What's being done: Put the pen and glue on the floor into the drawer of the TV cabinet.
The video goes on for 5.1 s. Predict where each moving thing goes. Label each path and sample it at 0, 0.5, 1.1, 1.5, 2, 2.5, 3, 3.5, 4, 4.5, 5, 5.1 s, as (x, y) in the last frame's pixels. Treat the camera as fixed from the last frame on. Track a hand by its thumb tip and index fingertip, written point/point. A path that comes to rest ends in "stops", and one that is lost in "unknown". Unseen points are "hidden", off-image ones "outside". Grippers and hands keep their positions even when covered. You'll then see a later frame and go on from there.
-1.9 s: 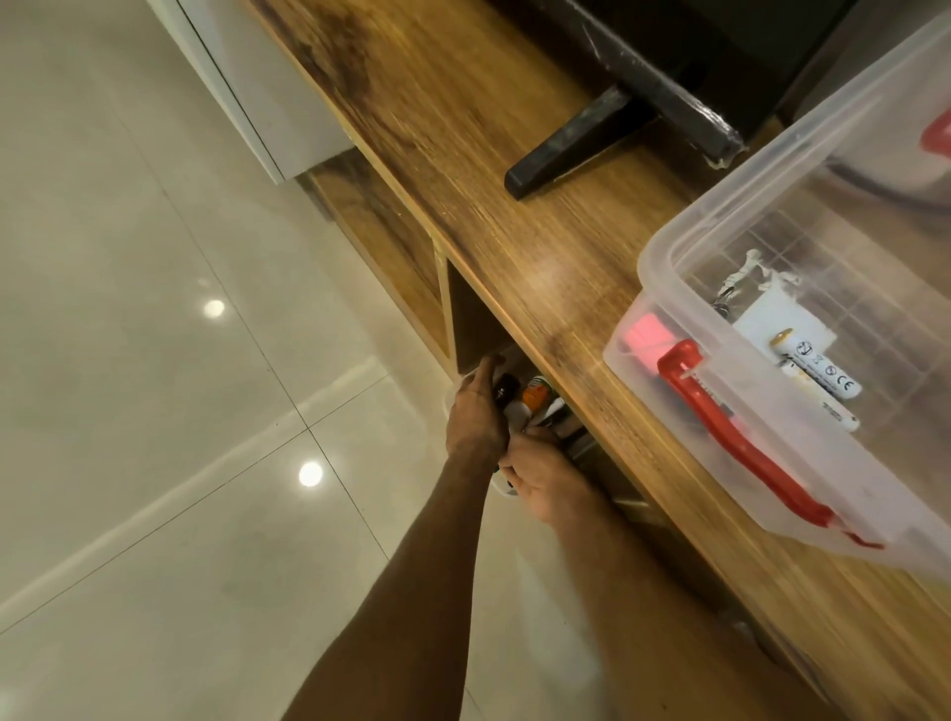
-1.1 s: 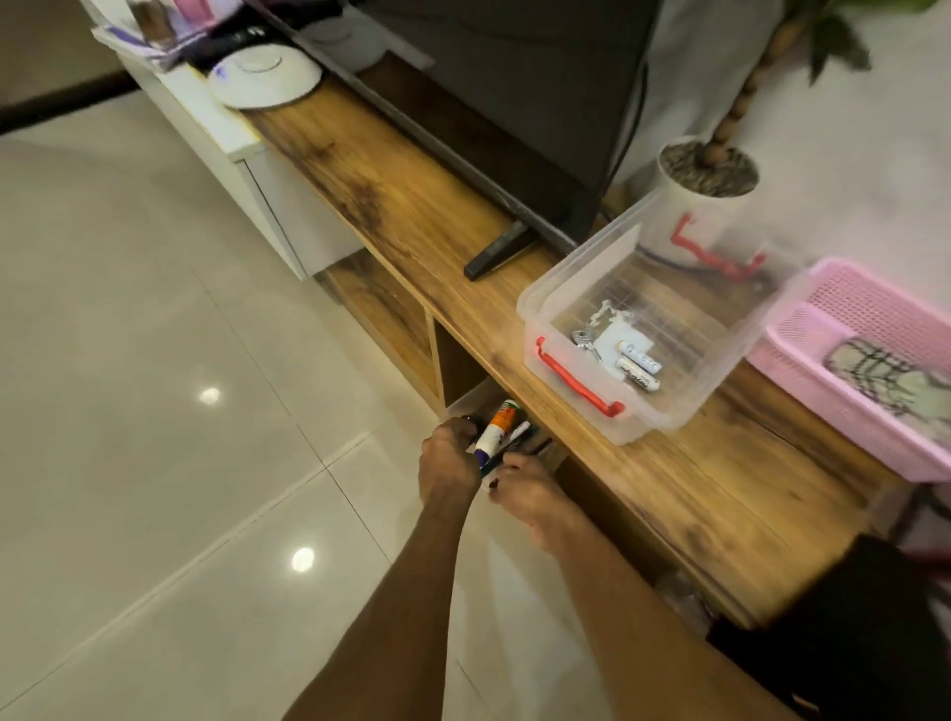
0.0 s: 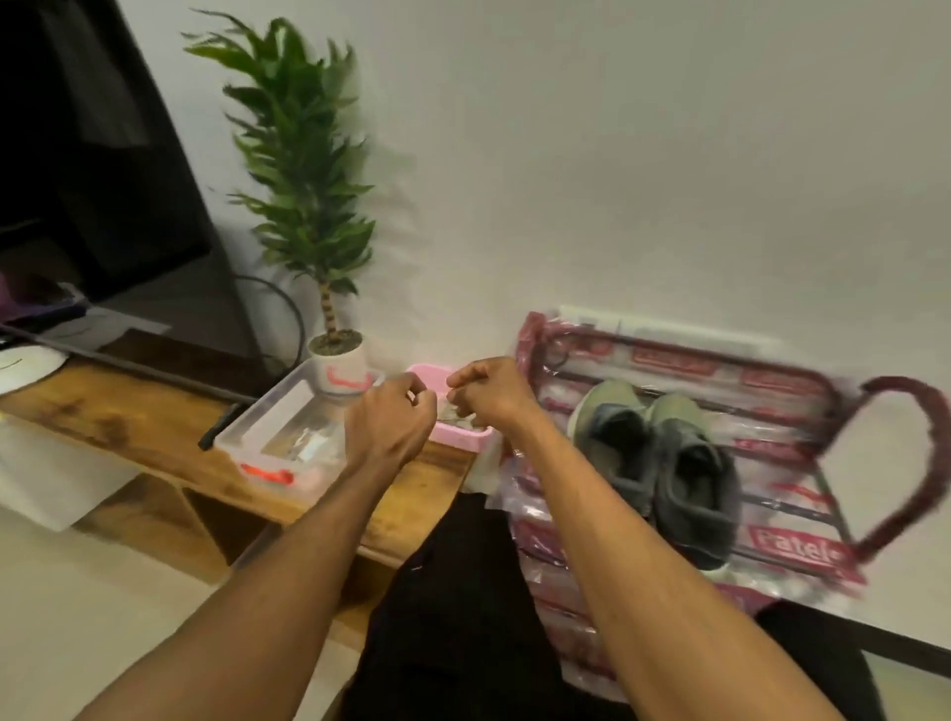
left hand: (421, 389)/(424, 396) (619, 319)/(619, 326) (897, 393)/(894, 395) outside outside outside outside outside outside outside outside outside
right hand: (460, 401)/(451, 393) (674, 341)/(664, 332) outside outside outside outside outside outside outside outside outside outside

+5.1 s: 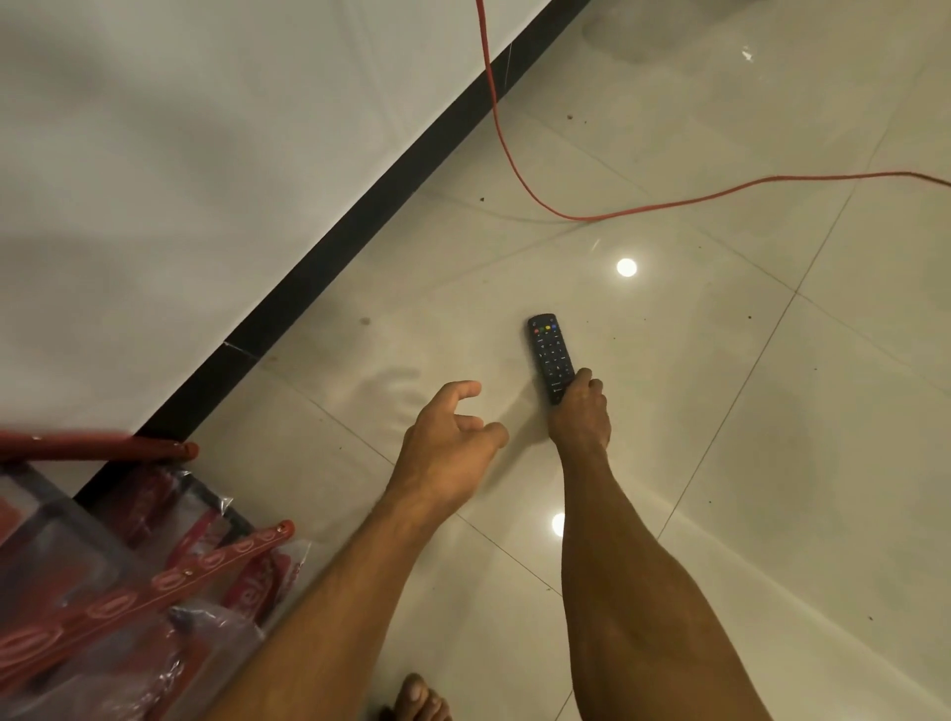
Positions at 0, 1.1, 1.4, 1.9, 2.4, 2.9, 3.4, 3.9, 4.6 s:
black remote control: (553, 364) (513, 431) (523, 495) hidden hidden hidden hidden hidden hidden
left hand: (498, 425)/(482, 379) (412, 554)/(400, 473) outside/(288, 631) unknown
right hand: (566, 410)/(578, 384) (483, 526)/(503, 445) outside/(517, 495) unknown

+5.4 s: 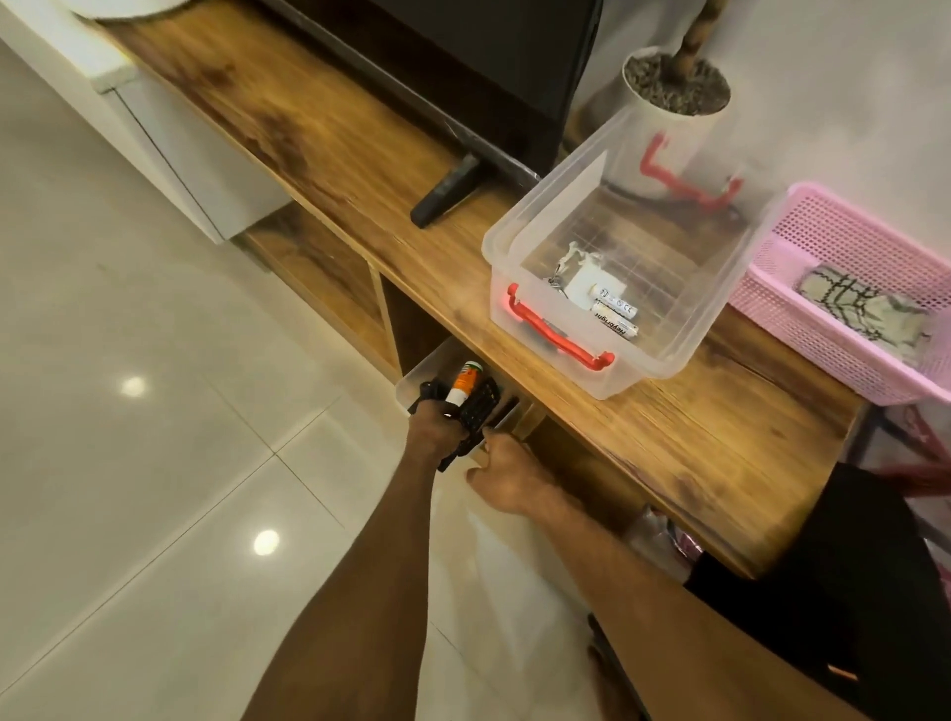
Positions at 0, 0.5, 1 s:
black remote control: (470, 419) (482, 414) (487, 410)

